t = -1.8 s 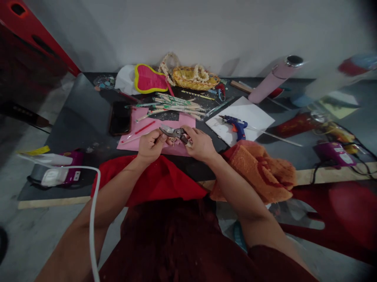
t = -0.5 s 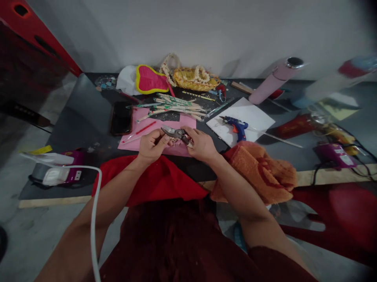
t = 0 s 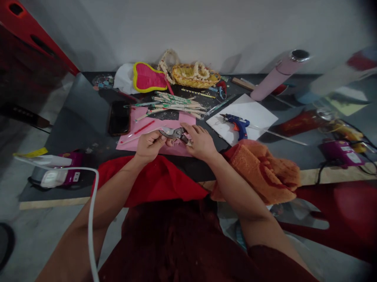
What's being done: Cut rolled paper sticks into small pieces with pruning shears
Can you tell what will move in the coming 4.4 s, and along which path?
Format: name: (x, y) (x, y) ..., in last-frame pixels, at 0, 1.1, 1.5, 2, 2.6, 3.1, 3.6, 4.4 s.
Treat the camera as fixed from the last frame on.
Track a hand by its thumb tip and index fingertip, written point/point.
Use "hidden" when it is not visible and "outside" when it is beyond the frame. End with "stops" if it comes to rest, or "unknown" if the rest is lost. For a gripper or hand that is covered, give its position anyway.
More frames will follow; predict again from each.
metal pruning shears: (177, 133) (178, 134) (178, 141) (179, 137) (180, 133) (179, 136) (178, 136) (188, 122)
rolled paper stick: (163, 136) (164, 138) (165, 147) (166, 141) (163, 133) (165, 141) (163, 140) (164, 130)
left hand: (168, 136)/(172, 143) (169, 137)/(171, 143) (169, 151)/(169, 155) (169, 143)/(169, 148) (168, 134)/(172, 140) (169, 141)/(170, 147) (168, 142)/(167, 147) (167, 132)/(165, 133)
right hand: (184, 142)/(181, 124) (187, 143)/(181, 125) (187, 146)/(176, 129) (188, 144)/(178, 127) (187, 141)/(182, 126) (185, 143)/(180, 124) (186, 143)/(179, 126) (188, 132)/(195, 116)

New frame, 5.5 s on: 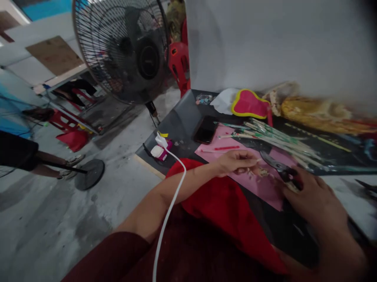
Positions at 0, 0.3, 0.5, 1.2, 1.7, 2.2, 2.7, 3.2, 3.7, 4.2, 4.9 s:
metal pruning shears: (284, 171) (281, 169) (281, 169) (282, 169) (282, 169) (281, 163) (267, 163) (266, 164) (266, 166) stops
rolled paper stick: (258, 161) (256, 160) (256, 160) (257, 162) (255, 158) (252, 152) (252, 155) (251, 157) (252, 158) (253, 160) (252, 161)
left hand: (260, 162)/(254, 164) (257, 162)/(255, 165) (259, 162)/(256, 166) (260, 164)/(256, 165) (258, 160)/(253, 162) (256, 155)/(254, 154) (261, 160)/(255, 160) (262, 163)/(257, 163) (263, 164)/(256, 166) stops
right hand: (275, 179)/(289, 164) (274, 180)/(289, 163) (273, 178)/(289, 164) (276, 179)/(291, 177) (275, 178)/(282, 178) (278, 179)/(284, 171) (268, 179)/(272, 171) (266, 179)/(272, 171) (271, 180)/(284, 162) (272, 180)/(278, 165) (272, 180)/(275, 166)

